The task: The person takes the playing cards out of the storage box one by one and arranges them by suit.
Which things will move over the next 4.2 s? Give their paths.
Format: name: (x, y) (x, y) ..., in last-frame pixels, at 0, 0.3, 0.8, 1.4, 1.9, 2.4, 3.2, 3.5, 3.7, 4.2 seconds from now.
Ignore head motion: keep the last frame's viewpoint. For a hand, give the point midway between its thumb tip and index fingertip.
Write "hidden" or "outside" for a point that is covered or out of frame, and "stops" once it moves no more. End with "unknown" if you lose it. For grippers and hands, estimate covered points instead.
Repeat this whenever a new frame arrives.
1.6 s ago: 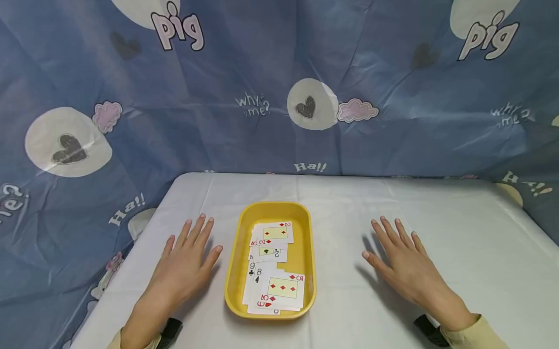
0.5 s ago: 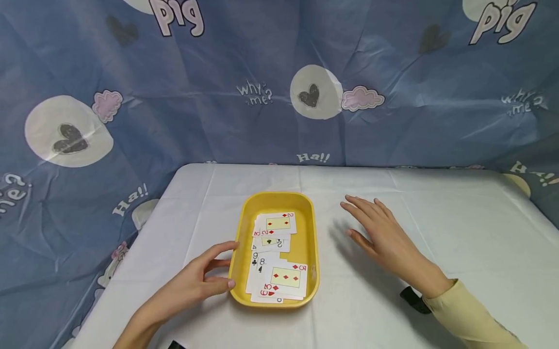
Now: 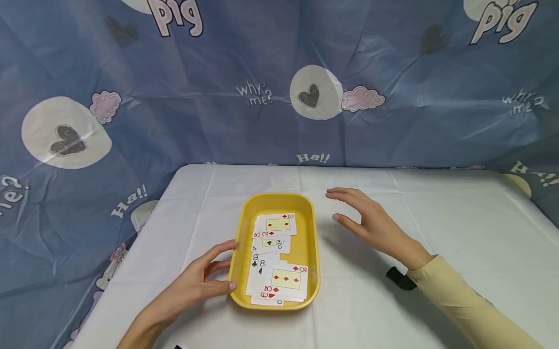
two of diamonds card: (279, 225) (279, 225) (279, 225) (276, 225) (275, 236) (274, 241) (269, 234) (266, 226) (260, 213) (270, 187)
right hand: (324, 208) (308, 209) (275, 216) (261, 221) (260, 231) (259, 233) (256, 221) (258, 210) (260, 199) (276, 178)

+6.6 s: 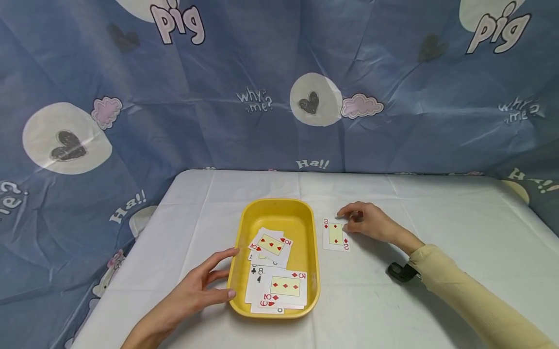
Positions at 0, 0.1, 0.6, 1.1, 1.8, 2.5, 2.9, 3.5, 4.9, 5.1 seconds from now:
three of hearts card: (271, 244) (271, 244) (271, 244) (271, 244) (270, 244) (268, 248) (267, 246) (262, 231) (301, 202) (314, 205)
right hand: (335, 222) (335, 218) (312, 207) (279, 221) (259, 232) (260, 243) (259, 240) (258, 216) (305, 189) (318, 193)

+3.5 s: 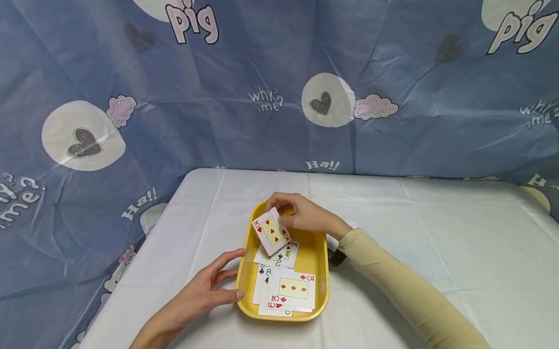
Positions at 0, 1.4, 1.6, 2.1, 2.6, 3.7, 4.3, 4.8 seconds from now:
three of hearts card: (272, 232) (311, 203) (324, 207) (363, 219) (381, 235) stops
right hand: (267, 216) (315, 191) (329, 195) (365, 206) (382, 223) (352, 215) (296, 222) (275, 228)

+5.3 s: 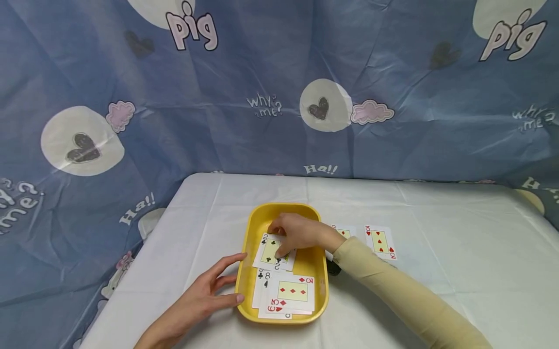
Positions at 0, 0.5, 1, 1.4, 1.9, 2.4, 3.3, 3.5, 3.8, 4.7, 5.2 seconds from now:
two of clubs card: (271, 252) (269, 260) (272, 261) (272, 259) (269, 245) (267, 232) (269, 213) (272, 214) (286, 216) (348, 224) (389, 226)
right hand: (266, 245) (265, 254) (267, 256) (266, 251) (259, 231) (265, 218) (273, 202) (277, 203) (290, 203) (350, 210) (390, 212)

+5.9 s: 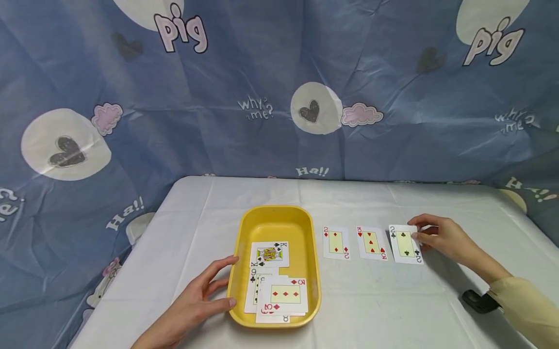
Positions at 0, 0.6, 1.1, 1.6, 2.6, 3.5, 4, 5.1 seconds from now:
king of spades card: (269, 254) (269, 254) (269, 254) (269, 254) (269, 254) (266, 260) (265, 265) (262, 242)
right hand: (403, 231) (399, 225) (364, 221) (320, 227) (261, 235) (258, 253) (256, 261) (256, 227)

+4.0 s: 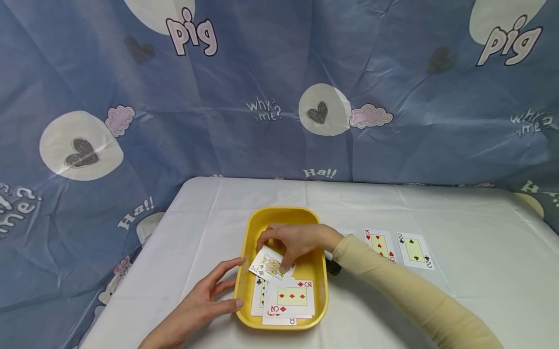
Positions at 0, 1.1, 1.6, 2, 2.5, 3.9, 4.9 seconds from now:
king of spades card: (273, 267) (270, 243) (270, 234) (274, 223) (278, 206) (342, 213) (398, 217)
right hand: (263, 262) (263, 228) (267, 218) (273, 207) (283, 195) (348, 201) (403, 204)

